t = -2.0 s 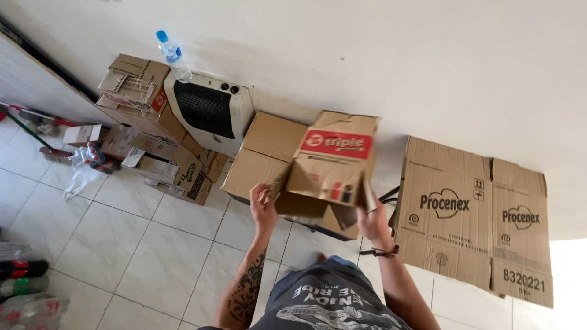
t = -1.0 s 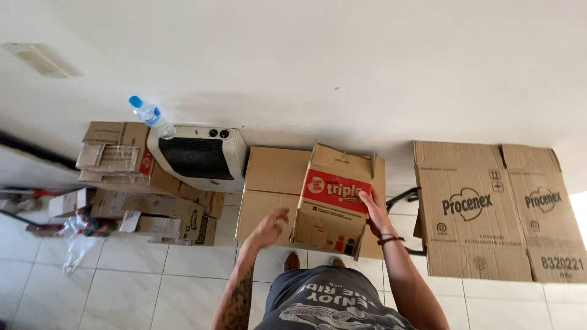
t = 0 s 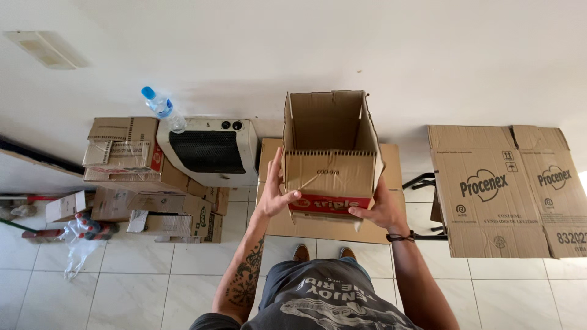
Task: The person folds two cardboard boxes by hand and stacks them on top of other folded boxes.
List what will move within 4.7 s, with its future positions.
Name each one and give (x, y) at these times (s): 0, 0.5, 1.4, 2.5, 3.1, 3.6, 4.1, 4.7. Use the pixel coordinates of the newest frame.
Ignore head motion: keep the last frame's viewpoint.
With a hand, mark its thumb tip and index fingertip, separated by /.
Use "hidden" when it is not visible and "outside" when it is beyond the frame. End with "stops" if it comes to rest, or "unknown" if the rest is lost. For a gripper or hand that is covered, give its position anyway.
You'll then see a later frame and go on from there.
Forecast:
small cardboard box with red Triple label: (330, 160) (326, 174) (324, 173) (324, 170) (323, 172) (324, 171) (325, 175) (325, 181)
left hand: (301, 194)/(277, 146) (309, 220)/(289, 175) (293, 194)/(287, 167) (296, 139)/(309, 118) (309, 123)/(311, 118) (310, 148)/(311, 128) (315, 151)/(311, 142) (330, 140)/(341, 133)
right hand: (349, 213)/(365, 168) (341, 217)/(361, 179) (353, 197)/(363, 176) (355, 199)/(364, 177) (330, 220)/(335, 190) (332, 221)/(339, 190) (319, 159)/(348, 153) (336, 156)/(343, 145)

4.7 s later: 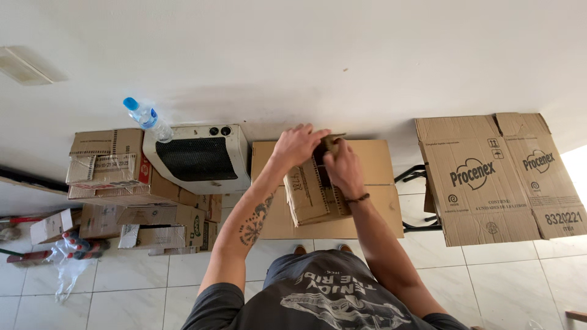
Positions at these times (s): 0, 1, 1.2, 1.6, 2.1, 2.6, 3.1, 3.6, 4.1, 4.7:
left hand: (319, 140)/(330, 133) (320, 186)/(299, 151) (313, 180)/(300, 152) (306, 133)/(295, 136) (292, 131)/(271, 118) (306, 152)/(286, 145) (304, 165)/(294, 141) (291, 159)/(286, 145) (293, 157)/(290, 141) (306, 153)/(293, 139)
right hand: (326, 156)/(332, 144) (311, 169)/(325, 150) (312, 172)/(326, 148) (323, 161)/(337, 142) (320, 162)/(334, 144) (315, 169)/(334, 146) (310, 162)/(319, 123) (316, 148)/(317, 141) (319, 228)/(314, 188) (324, 200)/(332, 201)

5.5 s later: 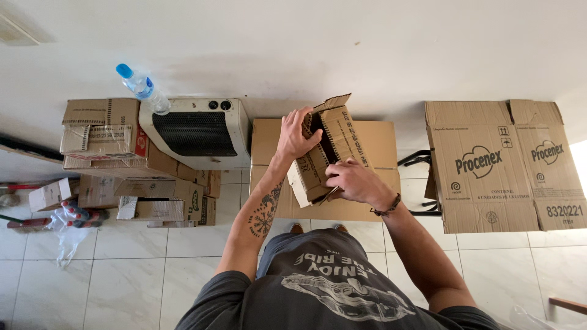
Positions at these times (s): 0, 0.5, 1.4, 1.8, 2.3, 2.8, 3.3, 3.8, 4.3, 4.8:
left hand: (320, 133)/(313, 110) (319, 128)/(310, 107) (315, 130)/(313, 107) (320, 133)/(317, 119) (337, 137)/(321, 129) (319, 120)/(317, 123) (321, 121)/(314, 124) (333, 136)/(332, 134) (288, 121)/(284, 114) (291, 148)/(286, 132)
right hand: (328, 198)/(331, 188) (323, 194)/(333, 184) (331, 191)/(336, 181) (327, 186)/(320, 178) (333, 152)/(332, 146) (330, 153)/(336, 130) (334, 155)/(336, 133) (341, 138)/(340, 124) (346, 140)/(357, 130) (373, 138)/(374, 134)

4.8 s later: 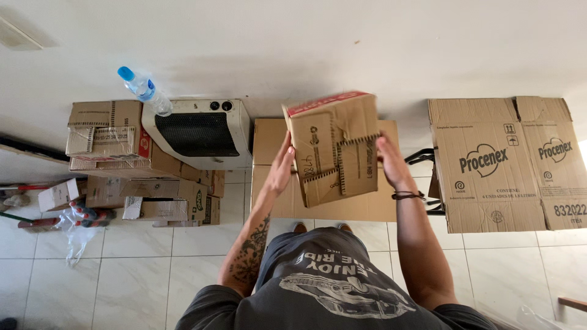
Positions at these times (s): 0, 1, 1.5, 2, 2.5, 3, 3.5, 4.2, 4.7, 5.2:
small cardboard box with red Triple label: (334, 148) (326, 148) (325, 148) (320, 145) (322, 150) (327, 151) (325, 153) (326, 152) (329, 151) (331, 150)
left hand: (296, 147)/(291, 131) (290, 183)/(288, 155) (300, 131)/(304, 119) (293, 133)/(297, 101) (301, 129)/(300, 101) (306, 129)/(307, 105) (297, 121)/(297, 113) (316, 151)/(316, 132) (316, 167)/(311, 128) (315, 119)/(315, 103)
right hand: (379, 136)/(380, 132) (345, 176)/(356, 155) (354, 163)/(363, 149) (345, 170)/(345, 147) (324, 182)/(331, 159) (300, 183)/(319, 150) (324, 185)/(322, 173) (326, 184)/(322, 183) (321, 187)/(323, 169) (322, 183)/(326, 172)

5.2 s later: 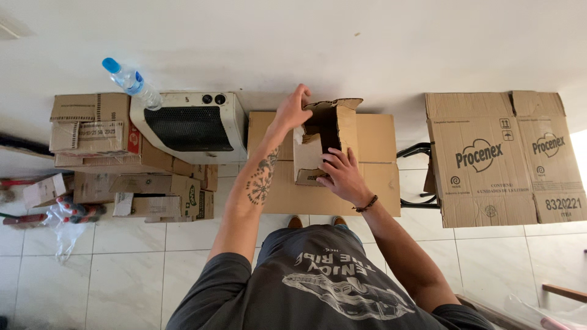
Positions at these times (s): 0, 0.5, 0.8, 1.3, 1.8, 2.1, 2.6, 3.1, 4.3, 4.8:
left hand: (310, 113)/(309, 96) (316, 112)/(304, 91) (308, 111)/(302, 107) (313, 133)/(313, 125) (336, 133)/(333, 113) (338, 131)/(335, 117) (339, 116)/(333, 120) (335, 141)/(337, 128) (300, 152)/(285, 140) (301, 150)/(290, 127)
right hand: (316, 179)/(320, 167) (316, 177)/(319, 164) (324, 169)/(329, 142) (336, 167)/(340, 155) (323, 137)/(340, 135) (321, 141)/(342, 132) (330, 131)/(336, 131) (340, 121)/(349, 115) (333, 152)/(349, 138) (332, 151)/(343, 128)

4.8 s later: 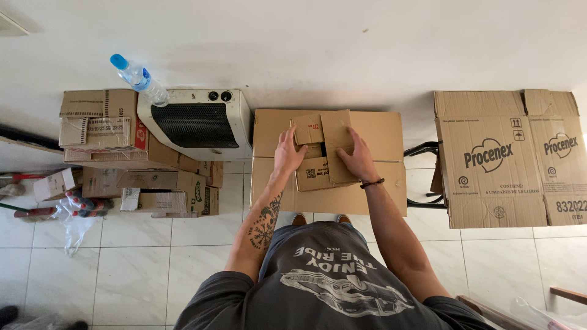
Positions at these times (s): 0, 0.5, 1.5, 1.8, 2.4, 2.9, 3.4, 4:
small cardboard box with red Triple label: (326, 151) (324, 151) (325, 148) (321, 144) (324, 153) (325, 150) (322, 154) (313, 153)
left hand: (306, 148)/(296, 124) (306, 146)/(297, 125) (310, 107)/(303, 103) (306, 100)/(300, 99) (323, 136)/(300, 118) (312, 130)/(310, 102) (314, 133)/(319, 105) (298, 116)/(299, 110)
right hand: (337, 149)/(349, 126) (334, 154)/(348, 128) (342, 139)/(351, 117) (343, 138)/(354, 116) (325, 146)/(348, 132) (326, 141)/(323, 120) (323, 145)/(321, 124) (327, 132)/(320, 120)

